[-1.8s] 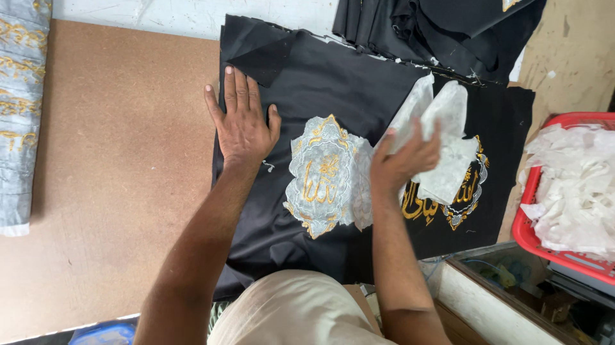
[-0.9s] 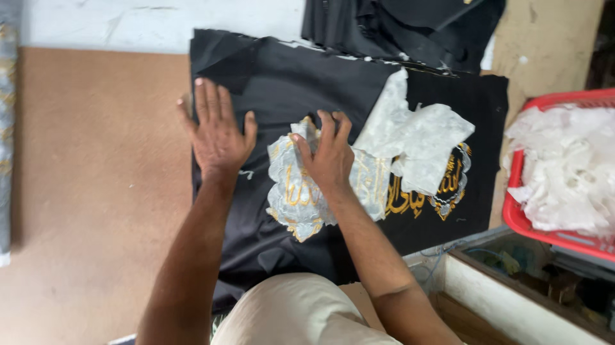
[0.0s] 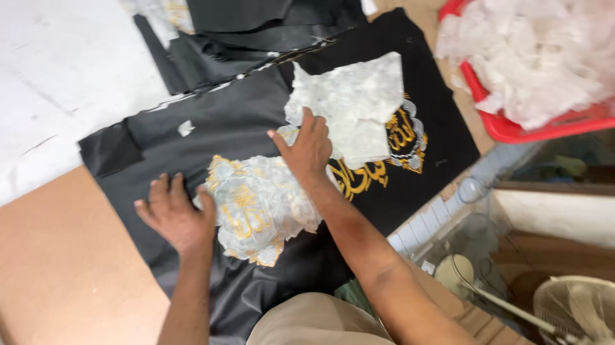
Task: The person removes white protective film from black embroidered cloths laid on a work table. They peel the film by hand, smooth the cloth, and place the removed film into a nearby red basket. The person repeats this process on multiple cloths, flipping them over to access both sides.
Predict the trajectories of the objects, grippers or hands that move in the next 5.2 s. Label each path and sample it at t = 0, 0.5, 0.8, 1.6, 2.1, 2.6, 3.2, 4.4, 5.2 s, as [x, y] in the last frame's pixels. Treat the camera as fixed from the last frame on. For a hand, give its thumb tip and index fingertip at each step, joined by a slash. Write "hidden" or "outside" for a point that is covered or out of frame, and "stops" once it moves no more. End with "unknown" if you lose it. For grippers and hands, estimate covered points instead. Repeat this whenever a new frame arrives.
torn white backing film: [348, 107] [367, 100] [361, 102] [361, 102] [361, 102] [361, 102] [361, 102] [361, 102] [369, 90]
left hand: [201, 187]/[178, 175] [221, 187]/[179, 178] [221, 186]/[179, 177] [219, 189]/[178, 179] [217, 190]/[175, 180] [217, 191]/[175, 180] [216, 192]/[175, 180] [216, 190]/[176, 180] [225, 187]/[187, 180]
right hand: [271, 134]/[307, 111] [324, 104]/[335, 92] [276, 150]/[290, 144] [287, 162]/[294, 151] [271, 151]/[273, 133] [288, 101]/[304, 102] [284, 143]/[288, 140] [287, 195]/[288, 183] [358, 130]/[361, 100]

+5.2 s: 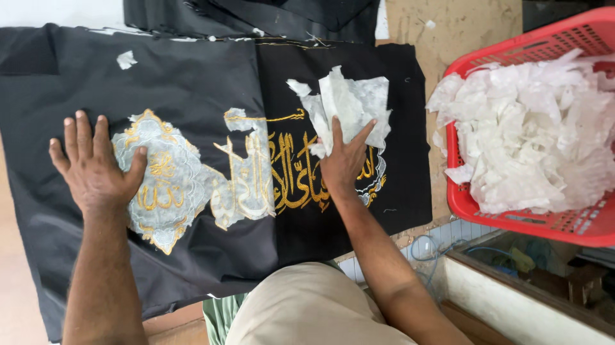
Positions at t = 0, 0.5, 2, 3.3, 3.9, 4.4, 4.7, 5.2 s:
black cloth with gold embroidery: [144, 168] [144, 168] [144, 168] [160, 173] [278, 147] [332, 148] [331, 148] [338, 144]
torn white backing film: [348, 110] [471, 119] hidden hidden hidden hidden hidden hidden
left hand: [143, 146]/[101, 122] [147, 154]/[101, 131] [65, 264]/[29, 251] [81, 305]/[65, 287] [127, 279]/[95, 255] [146, 254]/[106, 232] [157, 252]/[105, 228] [159, 254]/[102, 229]
right hand: [321, 146]/[334, 117] [462, 139]/[469, 129] [267, 217]/[281, 192] [67, 289]/[104, 263] [386, 177]/[390, 163] [435, 217]/[436, 213] [445, 221]/[444, 215] [427, 202]/[437, 199]

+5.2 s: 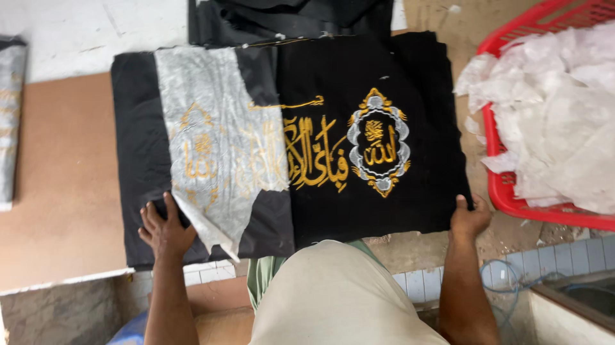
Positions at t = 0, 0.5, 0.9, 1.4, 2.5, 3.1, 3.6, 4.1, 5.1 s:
torn white backing film: [216, 139] [216, 139] [220, 136] [248, 138] [222, 113] [222, 113] [212, 95] [230, 77] [251, 76]
left hand: [202, 214]/[166, 190] [203, 219]/[161, 197] [198, 226]/[168, 200] [197, 226]/[168, 199] [195, 221]/[163, 192] [181, 202]/[159, 188] [171, 145]/[133, 105] [172, 147]/[139, 106] [170, 100]/[146, 75]
right hand: [460, 193]/[472, 190] [311, 195]/[328, 177] [201, 226]/[206, 220] [252, 150]/[252, 147] [295, 183]/[329, 159] [192, 193]/[185, 172] [162, 136]/[144, 117] [193, 94]/[201, 92] [188, 76]/[200, 45]

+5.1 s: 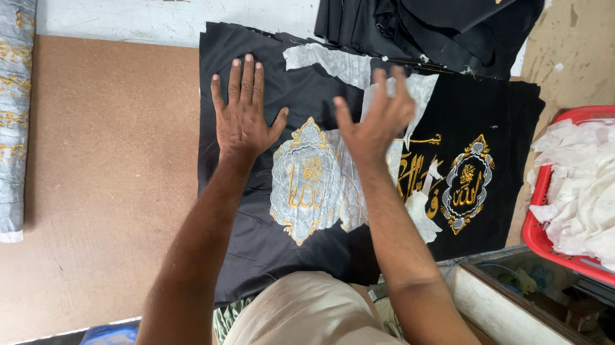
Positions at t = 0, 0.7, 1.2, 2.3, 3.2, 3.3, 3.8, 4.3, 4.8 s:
torn white backing film: [396, 103] [399, 86] [408, 97] [400, 92] [484, 83] [479, 91] [435, 123] [435, 121] [463, 135]
right hand: [339, 96]/[385, 71] [361, 34]/[378, 27] [341, 43]/[344, 43] [320, 45]/[330, 45] [470, 65]/[477, 72] [464, 76]/[475, 83] [336, 145]/[345, 136] [382, 142]/[416, 127] [435, 146]/[459, 130]

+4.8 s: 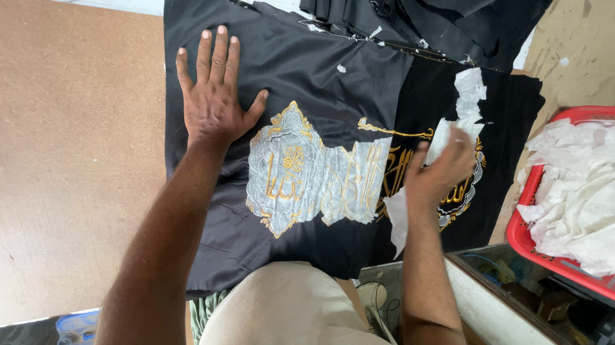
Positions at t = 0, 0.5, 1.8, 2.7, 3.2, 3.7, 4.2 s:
left hand: [265, 91]/[231, 40] [265, 92]/[232, 40] [266, 91]/[232, 40] [266, 91]/[233, 39] [265, 91]/[231, 40] [287, 168]/[280, 145] [310, 241]/[289, 193]
right hand: [425, 141]/[452, 125] [373, 134]/[378, 141] [417, 133]/[419, 133] [333, 180]/[339, 166] [360, 183]/[359, 179] [309, 221]/[308, 215] [347, 176]/[347, 172]

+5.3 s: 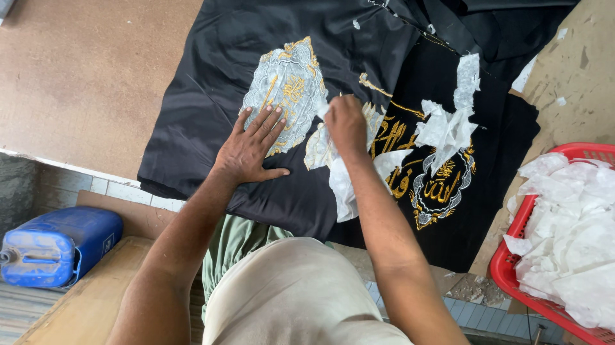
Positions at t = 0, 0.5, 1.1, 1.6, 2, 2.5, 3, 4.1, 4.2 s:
torn white backing film: [450, 120] [450, 120] [450, 120] [450, 120] [450, 120] [442, 121] [506, 184] hidden hidden
right hand: [331, 104]/[331, 103] [331, 189]/[347, 173] [353, 232]/[364, 215] [323, 134]/[331, 104] [359, 100]/[360, 83] [426, 114]/[455, 103] [544, 185]/[545, 187] [470, 108]/[469, 114] [511, 150]/[533, 149]

